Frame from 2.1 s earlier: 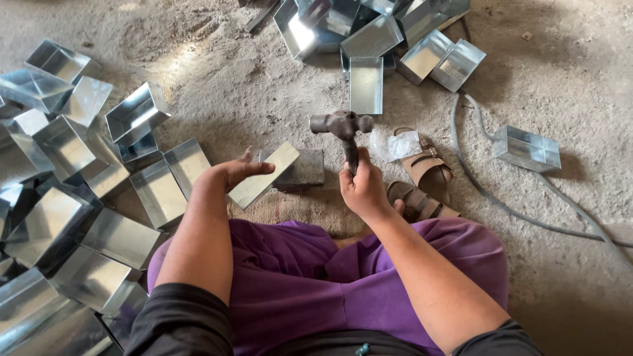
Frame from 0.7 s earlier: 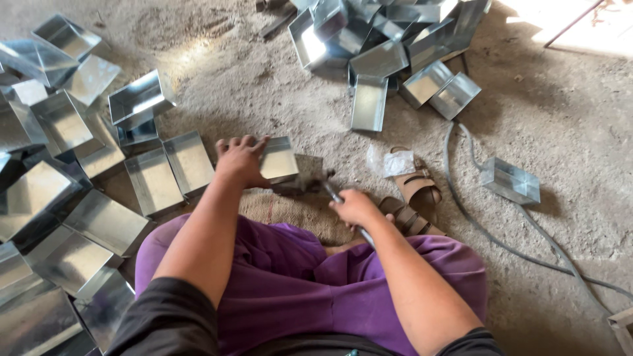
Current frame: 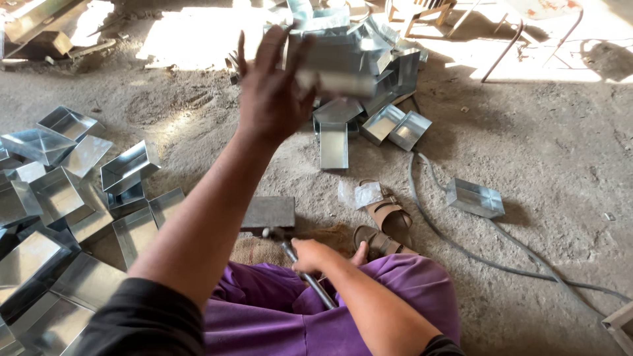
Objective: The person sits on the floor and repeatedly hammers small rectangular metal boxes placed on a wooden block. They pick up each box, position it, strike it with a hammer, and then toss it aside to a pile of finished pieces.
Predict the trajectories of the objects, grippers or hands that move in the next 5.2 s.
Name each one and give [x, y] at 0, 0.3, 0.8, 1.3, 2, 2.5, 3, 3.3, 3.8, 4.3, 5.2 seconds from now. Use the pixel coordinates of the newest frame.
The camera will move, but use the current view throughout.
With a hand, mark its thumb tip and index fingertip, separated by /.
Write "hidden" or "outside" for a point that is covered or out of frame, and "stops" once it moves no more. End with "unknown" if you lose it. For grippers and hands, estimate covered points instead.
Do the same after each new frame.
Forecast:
ball-peen hammer: [290, 252] [289, 260] [312, 252] [312, 243] [315, 189] [310, 174] [302, 188] [292, 196] [327, 180] [325, 168] [295, 177]
small rectangular metal box: [334, 71] [323, 45] stops
small rectangular metal box: [168, 208] [168, 208] [168, 208] [168, 208] [248, 193] [256, 202] [258, 199] [254, 201] [251, 214] [260, 182] [268, 177]
left hand: [314, 101]/[309, 59] [232, 165]/[219, 143] [148, 251]/[133, 245] [159, 247]/[159, 245] [283, 189]/[273, 174] [256, 224]/[247, 176] [253, 222]/[248, 176] [253, 224]/[244, 178] [253, 200]/[237, 192] [272, 203]/[236, 158] [277, 200]/[246, 160]
right hand: [297, 264]/[296, 241] [299, 272]/[297, 262] [315, 259]/[307, 245] [313, 250]/[312, 243] [310, 201]/[309, 196] [303, 189]/[300, 186] [294, 199]/[300, 204] [291, 205]/[300, 212] [320, 187]/[315, 197] [327, 174]/[322, 188] [301, 180]/[305, 192]

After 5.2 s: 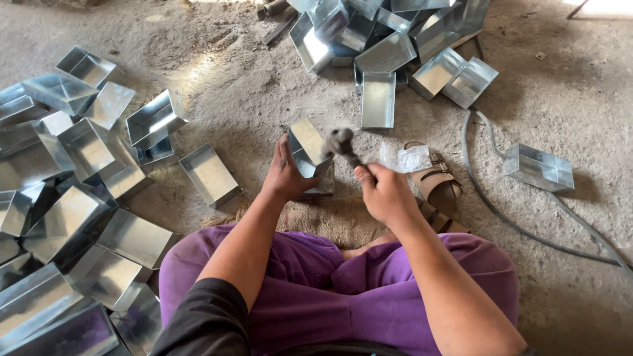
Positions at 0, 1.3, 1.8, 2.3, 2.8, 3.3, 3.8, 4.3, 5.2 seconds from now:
ball-peen hammer: [352, 160] [375, 152] [367, 162] [492, 158] [336, 115] [387, 152] [356, 170] [362, 165] [374, 155]
small rectangular metal box: [308, 147] [291, 169] [300, 170] [330, 162] [336, 163] [298, 165] [292, 171] [286, 174] [279, 168]
left hand: [320, 177]/[285, 130] [298, 186]/[278, 143] [280, 155]/[285, 146] [305, 165]/[298, 144] [310, 166]/[304, 146] [299, 163]/[308, 146] [298, 164]/[312, 155] [304, 171]/[286, 146] [277, 161]/[284, 152]
right hand: [361, 167]/[362, 178] [376, 156]/[369, 172] [362, 169]/[369, 180] [414, 165]/[419, 147] [334, 147]/[337, 139] [375, 171]/[380, 151] [360, 189]/[362, 182] [361, 180]/[368, 171] [370, 173]/[372, 162]

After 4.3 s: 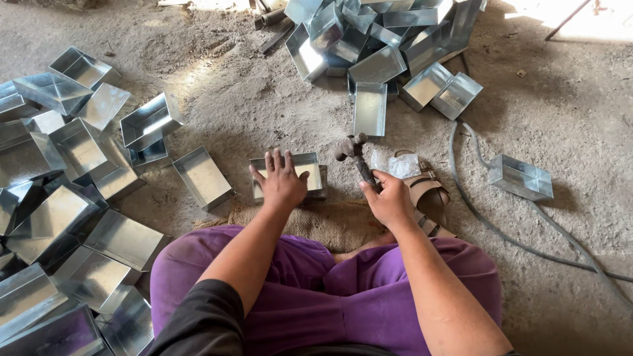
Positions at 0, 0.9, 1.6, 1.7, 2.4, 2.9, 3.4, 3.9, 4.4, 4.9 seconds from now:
ball-peen hammer: [363, 168] [376, 157] [380, 151] [427, 139] [385, 154] [429, 142] [378, 156] [350, 172] [370, 161] [344, 171]
small rectangular metal box: [287, 176] [280, 169] [281, 169] [283, 168] [319, 160] [325, 172] [312, 168] [286, 175] [290, 179] [290, 179]
left hand: [305, 173]/[288, 148] [279, 162]/[287, 153] [284, 160]/[287, 156] [285, 162]/[289, 157] [294, 157]/[296, 149] [305, 170]/[306, 158] [297, 161]/[299, 154] [290, 169]/[296, 163] [306, 201]/[292, 154] [295, 205]/[290, 153]
right hand: [361, 183]/[368, 174] [372, 175]/[373, 164] [376, 163]/[374, 171] [420, 154]/[410, 170] [380, 175]/[379, 171] [408, 178]/[394, 173] [378, 175]/[380, 169] [351, 185]/[353, 186] [371, 178]/[372, 167] [347, 183]/[349, 176]

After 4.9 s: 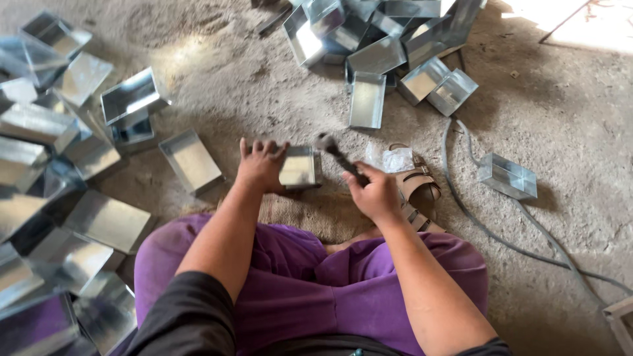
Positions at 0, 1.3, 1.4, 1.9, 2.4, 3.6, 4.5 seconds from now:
ball-peen hammer: [343, 162] [338, 159] [335, 155] [358, 151] [367, 152] [334, 200] [352, 225]
small rectangular metal box: [285, 167] [263, 172] [262, 172] [283, 163] [279, 156] [286, 189] hidden
small rectangular metal box: [190, 161] [190, 161] [190, 161] [190, 161] [190, 161] [190, 161] [214, 170]
left hand: [289, 194]/[286, 141] [274, 166]/[251, 153] [275, 168]/[252, 149] [304, 169]/[280, 134] [286, 166]/[253, 126] [280, 221]/[288, 166] [218, 143]/[201, 147]
right hand: [346, 175]/[348, 167] [338, 175]/[337, 175] [342, 173]/[342, 176] [355, 167]/[353, 175] [361, 167]/[358, 173] [343, 222]/[346, 214] [362, 237]/[364, 236]

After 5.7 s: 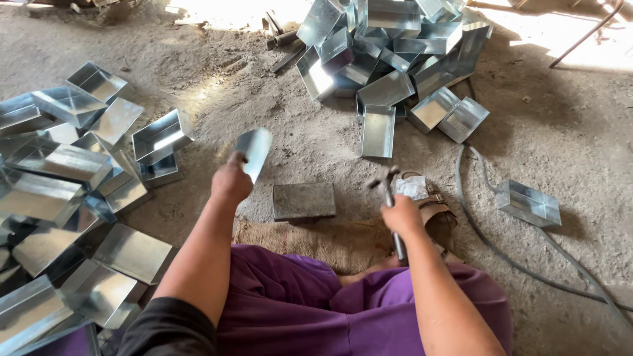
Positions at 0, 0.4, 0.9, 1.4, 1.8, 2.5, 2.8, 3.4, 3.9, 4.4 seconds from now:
ball-peen hammer: [389, 198] [388, 181] [337, 195] [336, 205] [355, 186] [395, 179] [349, 185] [522, 204] [385, 169] [353, 195]
small rectangular metal box: [251, 155] [280, 188] [284, 188] [283, 188] [289, 203] [285, 190] [284, 189] [327, 189] [320, 187] [292, 192]
left hand: [241, 178]/[243, 163] [266, 210]/[271, 198] [292, 213]/[278, 161] [288, 214]/[278, 162] [299, 204]/[281, 170] [291, 183]/[298, 174] [291, 180]/[295, 174] [308, 186]/[309, 172] [304, 182]/[305, 168] [294, 187]/[304, 179]
right hand: [385, 209]/[388, 207] [382, 196]/[384, 190] [349, 212]/[345, 193] [349, 215]/[347, 203] [363, 204]/[363, 187] [380, 194]/[385, 178] [356, 202]/[361, 185] [526, 215]/[501, 195] [380, 200]/[382, 192] [362, 212]/[368, 200]

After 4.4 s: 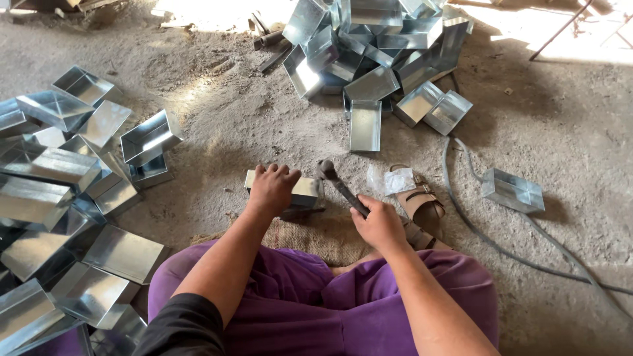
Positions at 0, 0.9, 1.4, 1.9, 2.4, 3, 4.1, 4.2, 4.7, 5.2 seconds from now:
ball-peen hammer: [342, 189] [340, 191] [331, 194] [349, 179] [353, 180] [418, 175] [334, 189] [339, 190] [332, 185] [335, 194]
small rectangular metal box: [283, 189] [283, 196] [269, 200] [278, 190] [275, 205] [269, 188] [275, 191] [274, 194] [284, 197] [284, 195]
left hand: [285, 184]/[295, 176] [282, 220]/[274, 167] [275, 201]/[256, 177] [279, 195]/[274, 153] [266, 190]/[238, 149] [274, 178]/[279, 172] [279, 182]/[282, 177] [277, 179]/[283, 175] [276, 225]/[292, 170] [272, 220]/[289, 171]
right hand: [352, 205]/[357, 194] [355, 210]/[354, 196] [345, 219]/[348, 205] [352, 206]/[352, 197] [355, 209]/[353, 202] [397, 193]/[397, 190] [346, 215]/[352, 196] [350, 213]/[356, 195] [346, 204]/[346, 193] [349, 214]/[349, 200]

